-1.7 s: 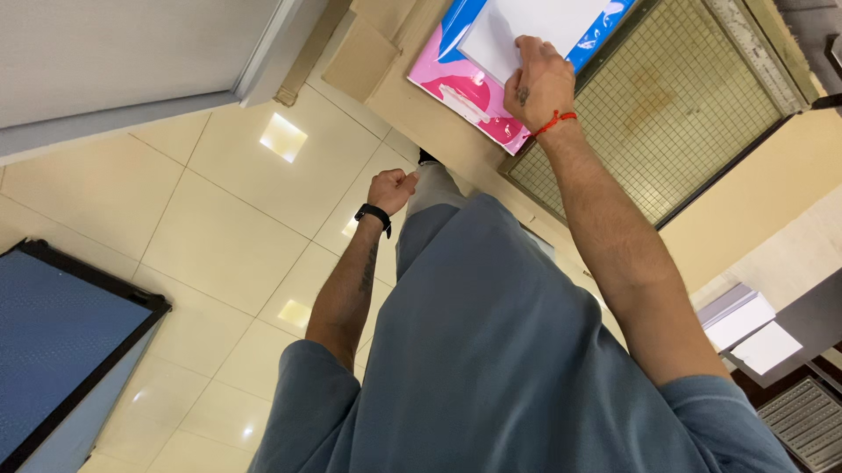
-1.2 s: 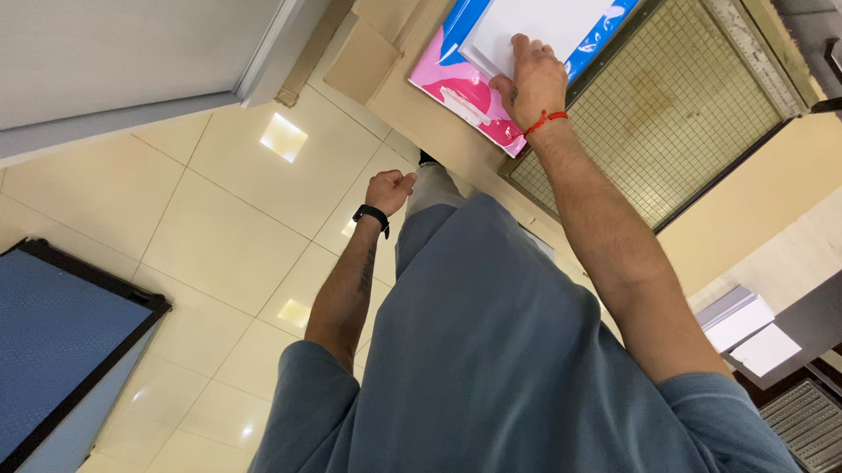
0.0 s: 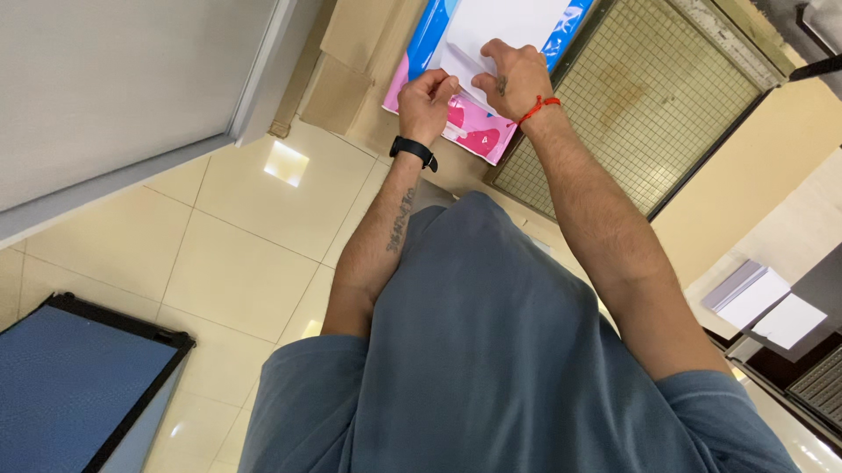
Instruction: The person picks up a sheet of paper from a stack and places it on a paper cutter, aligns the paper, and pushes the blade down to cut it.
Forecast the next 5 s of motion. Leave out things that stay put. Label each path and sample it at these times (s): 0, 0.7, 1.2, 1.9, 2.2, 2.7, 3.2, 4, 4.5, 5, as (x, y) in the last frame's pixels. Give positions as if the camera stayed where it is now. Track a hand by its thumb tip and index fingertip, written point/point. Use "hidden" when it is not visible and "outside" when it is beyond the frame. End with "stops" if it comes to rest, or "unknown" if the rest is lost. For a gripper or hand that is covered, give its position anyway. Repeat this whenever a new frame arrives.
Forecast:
white paper sheets: (503, 26) (498, 29) (499, 27) (500, 27) (504, 23) (509, 12) (597, 165) (620, 182) (616, 178) (598, 169)
left hand: (455, 78)/(456, 83) (458, 74)/(459, 75) (458, 74)/(461, 74) (461, 73)/(464, 77) (458, 79)/(458, 86) (437, 76)/(416, 73) (530, 139)/(554, 93) (581, 158)/(586, 153) (587, 159)/(587, 159) (569, 158)/(559, 156)
right hand: (472, 76)/(484, 54) (469, 87)/(485, 53) (465, 85)/(485, 51) (468, 79)/(484, 53) (473, 79)/(483, 55) (484, 71)/(489, 64) (630, 185)/(635, 180) (629, 206)/(639, 200) (622, 206)/(629, 205) (638, 203)/(635, 201)

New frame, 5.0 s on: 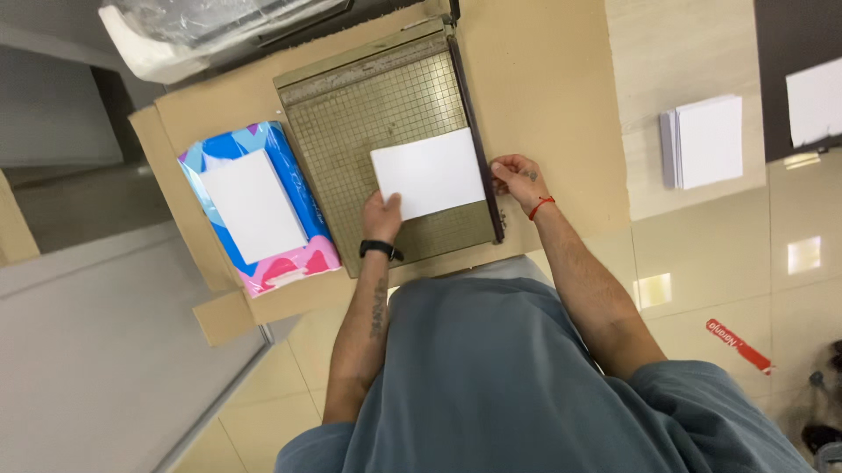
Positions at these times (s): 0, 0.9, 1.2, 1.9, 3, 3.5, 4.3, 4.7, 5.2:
white paper sheets: (428, 175) (474, 88) (473, 85) (471, 85) (468, 86) (458, 91) (457, 77) (456, 89) (460, 90)
black paper cutter blade arm: (455, 8) (455, 8) (455, 8) (455, 8) (455, 8) (455, 8) outside (465, 156) (493, 145)
left hand: (397, 191)/(396, 193) (448, 110)/(437, 80) (449, 109)/(436, 80) (450, 110)/(435, 80) (451, 109)/(430, 77) (452, 106)/(437, 73) (458, 96)/(438, 61) (461, 111)/(440, 74) (466, 112)/(443, 73)
right hand: (491, 162)/(493, 160) (510, 90)/(515, 95) (510, 87)/(516, 92) (508, 85)/(512, 90) (507, 92)/(518, 103) (547, 20)/(546, 16) outside (476, 276)/(482, 248) (513, 273)/(519, 238)

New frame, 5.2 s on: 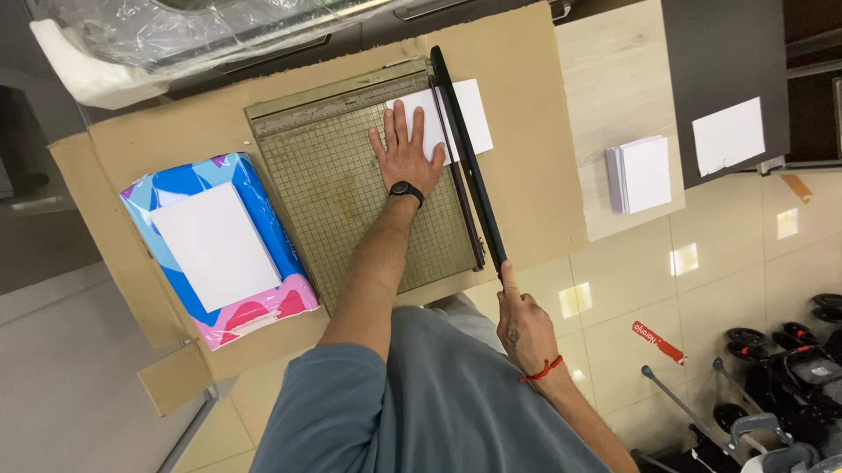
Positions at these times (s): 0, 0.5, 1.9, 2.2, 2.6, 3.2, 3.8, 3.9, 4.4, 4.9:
white paper sheets: (438, 125) (442, 127) (448, 118) (448, 115) (456, 119) (475, 123) (461, 118) stops
black paper cutter blade arm: (474, 177) (464, 171) outside outside (426, 13) stops
left hand: (441, 145)/(419, 108) (440, 146)/(418, 109) (442, 125)/(416, 86) (416, 130)/(406, 92) (430, 153)/(417, 113) (444, 150)/(430, 111) (435, 179)/(416, 141) (445, 210)/(440, 215) (418, 289)/(415, 301) (332, 377)/(306, 371)
right hand: (502, 299)/(506, 264) (484, 283)/(489, 257) outside outside (497, 47)/(507, 64) (501, 141)/(502, 143) (495, 242)/(496, 238) (490, 250)/(490, 249) (391, 238)/(415, 242) (262, 276)/(255, 267)

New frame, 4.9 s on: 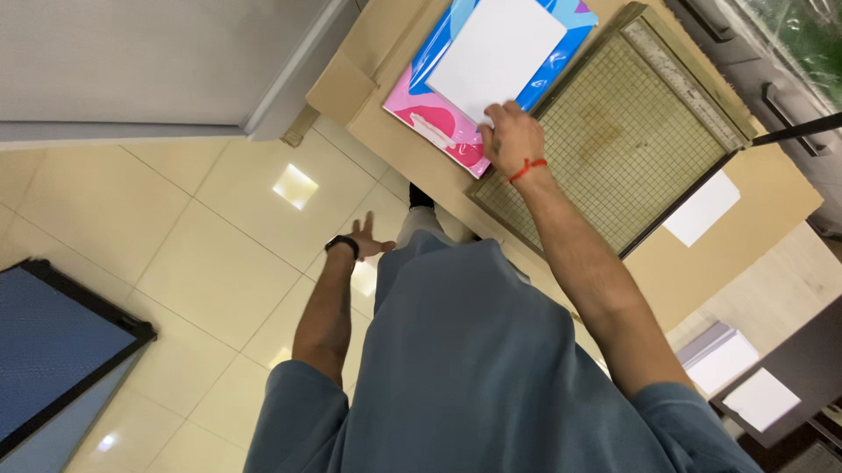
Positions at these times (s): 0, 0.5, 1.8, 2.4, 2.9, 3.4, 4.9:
white paper sheets: (496, 55) (496, 55) (490, 62) (490, 61) (485, 67) (482, 69) (482, 76)
left hand: (399, 241)/(373, 213) (382, 225)/(344, 205) (368, 232)/(354, 221) stops
right hand: (482, 128)/(486, 116) (458, 120)/(480, 89) (466, 107)/(485, 74) (463, 112)/(489, 69) (458, 116)/(485, 74) (462, 113)/(483, 78) (462, 111)/(488, 78)

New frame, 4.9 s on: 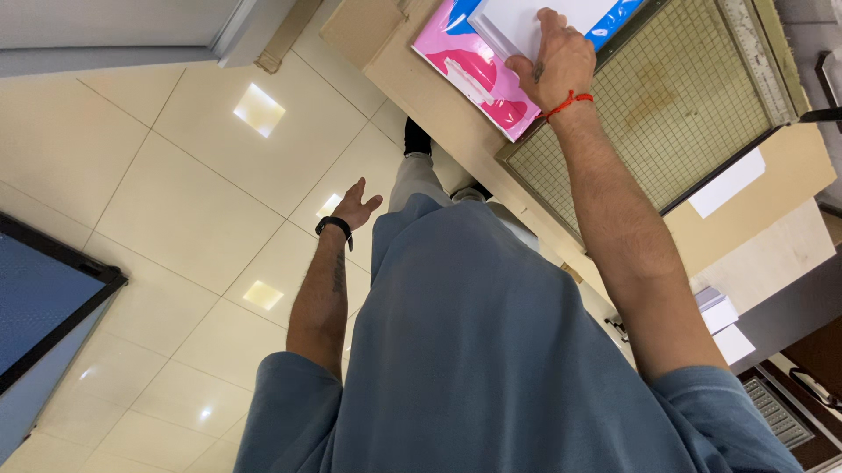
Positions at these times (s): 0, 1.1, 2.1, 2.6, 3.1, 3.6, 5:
white paper sheets: (533, 16) (646, 32) (641, 197) (643, 184) (642, 179) (595, 169) (707, 171)
left hand: (381, 194)/(361, 178) (420, 154)/(414, 131) (603, 163)/(612, 156) (611, 159)/(626, 156) (612, 162)/(609, 153) (576, 162)/(568, 149) (687, 168)/(712, 146)
right hand: (505, 59)/(541, 20) (652, 69)/(643, 65) (662, 229)/(669, 229) (666, 207)/(674, 201) (657, 204)/(658, 196) (625, 205)/(627, 204) (706, 198)/(704, 209)

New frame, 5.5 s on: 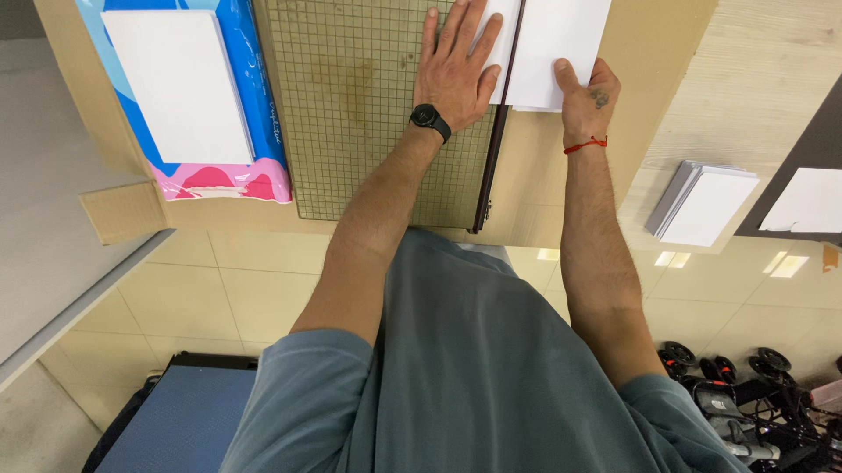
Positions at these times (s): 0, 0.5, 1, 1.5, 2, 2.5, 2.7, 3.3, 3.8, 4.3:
white paper sheets: (526, 49) (526, 49) (523, 47) (518, 47) (517, 36) (518, 41) (514, 43) (509, 45) (517, 44) (520, 46)
black paper cutter blade arm: hidden hidden hidden hidden outside outside outside outside (513, 130) (511, 103)
left hand: (499, 65)/(499, 16) (494, 64)/(495, 14) (497, 62)/(495, 11) (499, 66)/(495, 9) (507, 58)/outside (510, 58)/outside (511, 56)/outside (498, 75)/(505, 12) (502, 68)/(509, 8) (503, 67)/(511, 9)
right hand: (559, 59)/(563, 66) (556, 58)/(567, 74) (556, 58)/(567, 73) (555, 95)/(569, 118) (635, 119)/(631, 121) unknown

